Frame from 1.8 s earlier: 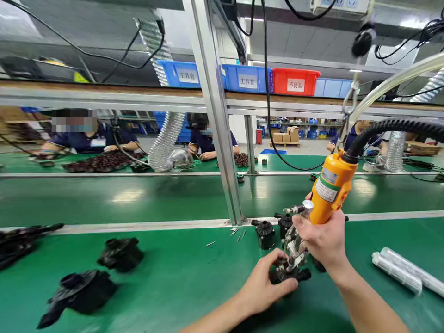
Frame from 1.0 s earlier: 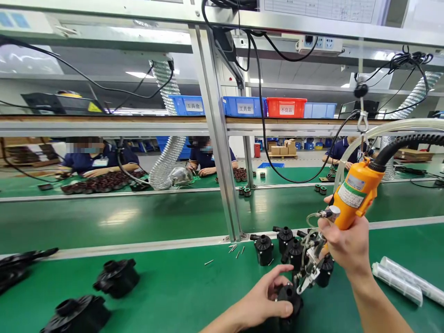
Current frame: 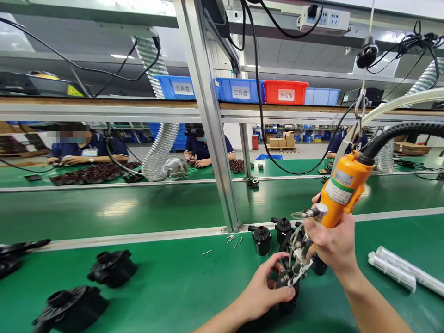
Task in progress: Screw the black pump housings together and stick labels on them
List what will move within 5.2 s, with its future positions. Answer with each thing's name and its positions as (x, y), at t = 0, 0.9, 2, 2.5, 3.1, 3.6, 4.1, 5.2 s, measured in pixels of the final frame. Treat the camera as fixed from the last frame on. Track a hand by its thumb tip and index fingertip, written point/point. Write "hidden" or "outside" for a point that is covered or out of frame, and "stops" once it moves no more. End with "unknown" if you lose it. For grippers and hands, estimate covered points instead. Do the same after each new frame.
orange electric screwdriver: (339, 194) (367, 191) (326, 195) (347, 194) (338, 187) (367, 190) (338, 192) (359, 187)
black pump housing: (287, 291) (287, 286) (290, 288) (324, 260) stops
black pump housing: (114, 268) (114, 268) (114, 268) (114, 268) (177, 276) (290, 277) (290, 275) (289, 283)
left hand: (295, 296)/(290, 258) (293, 295)/(280, 268) (296, 296)/(284, 270) (202, 236)/(209, 229) (178, 272)/(193, 257) (293, 278)/(291, 260) (295, 279)/(294, 261) (294, 291)/(288, 269)
right hand: (302, 221)/(316, 204) (327, 210)/(339, 195) (298, 212)/(311, 201) (315, 217)/(322, 200) (310, 205)/(319, 196) (323, 212)/(337, 195) (303, 216)/(317, 203) (322, 207)/(332, 192)

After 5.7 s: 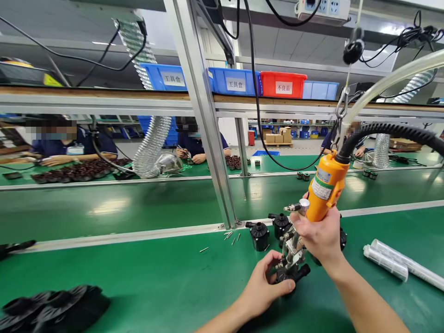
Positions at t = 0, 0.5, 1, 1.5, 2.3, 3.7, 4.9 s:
orange electric screwdriver: (322, 191) (336, 191) (351, 184) (345, 185) (310, 190) (329, 186) (357, 191)
black pump housing: (287, 276) (282, 282) (286, 281) (284, 280) (285, 280) (282, 274) (308, 266)
black pump housing: (82, 307) (82, 307) (82, 307) (82, 307) (82, 307) (82, 307) (111, 321)
left hand: (295, 285)/(288, 263) (285, 288)/(275, 269) (285, 279)/(281, 250) (288, 281)/(280, 251) (288, 282)/(280, 255) (292, 282)/(282, 265) (99, 327)/(136, 293)
right hand: (291, 212)/(304, 202) (304, 210)/(321, 196) (315, 202)/(322, 186) (311, 205)/(321, 190) (278, 218)/(296, 204) (296, 209)/(309, 198) (328, 214)/(333, 194)

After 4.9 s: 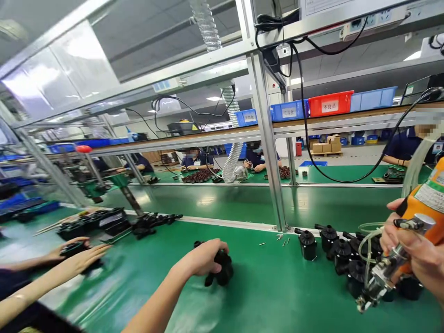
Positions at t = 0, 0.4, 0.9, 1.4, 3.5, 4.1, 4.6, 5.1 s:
orange electric screwdriver: (425, 208) (415, 204) (404, 197) (363, 201) outside (403, 205) (366, 207) (383, 206)
black pump housing: (221, 266) (317, 286) (331, 273) (329, 277) (322, 298) (330, 298) (331, 299) (327, 294)
left hand: (212, 270)/(227, 257) (317, 295)/(315, 274) (340, 284)/(330, 274) (340, 285)/(334, 273) (332, 298)/(331, 270) (337, 314)/(326, 276) (339, 315)/(328, 277) (334, 294)/(313, 278)
right hand: (382, 229)/(390, 208) (365, 222)/(381, 207) (356, 213)/(373, 199) (326, 223)/(345, 209) (377, 224)/(393, 206) (352, 227)/(369, 207) (328, 231)/(346, 216) (344, 225)/(362, 209)

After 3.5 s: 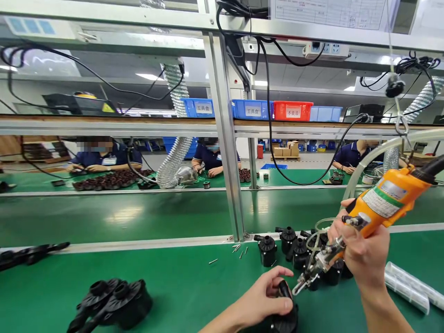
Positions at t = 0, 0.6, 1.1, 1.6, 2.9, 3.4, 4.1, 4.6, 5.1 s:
orange electric screwdriver: (375, 205) (351, 205) (324, 210) (336, 207) (323, 209) (340, 207) (366, 205) (356, 203) (354, 204)
black pump housing: (283, 313) (290, 311) (291, 312) (287, 306) hidden (273, 264) stops
black pump housing: (128, 303) (128, 303) (128, 303) (128, 303) (128, 303) (211, 309) (288, 314) (294, 297) (290, 299)
left hand: (292, 308)/(291, 277) (297, 324)/(286, 285) (299, 324)/(288, 286) (294, 303)/(274, 292) unknown
right hand: (332, 224)/(343, 207) (313, 231)/(326, 209) (291, 238)/(307, 220) (305, 230)/(320, 212) (293, 229)/(307, 215) unknown

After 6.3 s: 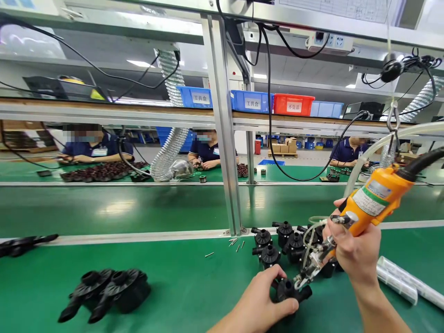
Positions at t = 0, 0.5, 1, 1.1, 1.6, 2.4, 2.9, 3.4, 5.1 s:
orange electric screwdriver: (367, 205) (354, 203) (324, 208) (323, 207) (363, 205) (328, 207) (337, 206) (357, 200) (384, 201)
black pump housing: (287, 295) (288, 290) (291, 291) (291, 291) (284, 296) (287, 295) (288, 293) (289, 292) (290, 261)
black pump housing: (128, 290) (128, 290) (128, 290) (128, 290) (128, 290) (128, 290) (128, 290) (128, 290) (230, 316)
left hand: (293, 308)/(286, 287) (293, 309)/(284, 287) (295, 307)/(289, 289) (296, 308)/(288, 291) (292, 310)/(289, 267) (298, 308)/(291, 272) unknown
right hand: (327, 221)/(337, 207) (313, 227)/(327, 210) (290, 231)/(306, 218) (292, 229)/(306, 216) (323, 224)/(336, 208) (296, 233)/(310, 217) (305, 227)/(320, 211) (319, 221)/(332, 206) (340, 225)/(353, 203)

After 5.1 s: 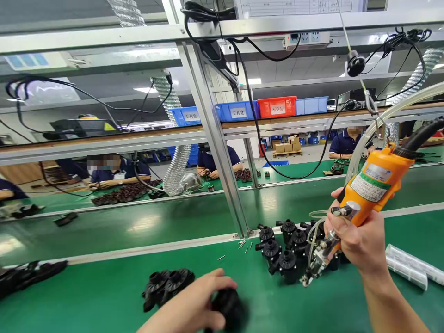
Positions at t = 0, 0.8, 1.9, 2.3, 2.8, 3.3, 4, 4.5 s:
orange electric screwdriver: (365, 191) (339, 196) (348, 197) (347, 198) (321, 204) (322, 203) (345, 205) (314, 209)
black pump housing: (227, 309) (284, 288) (285, 286) (284, 284) (283, 288) (281, 293) (285, 293) (280, 289)
left hand: (214, 318)/(236, 290) (299, 294)/(295, 282) (300, 306)/(294, 279) (302, 306)/(295, 278) unknown
right hand: (324, 219)/(337, 196) (303, 224)/(316, 203) (311, 223)/(324, 203) (309, 226)/(323, 203) (290, 231)/(305, 215) (291, 227)/(306, 210) (304, 234)/(319, 208) (282, 244)/(296, 224)

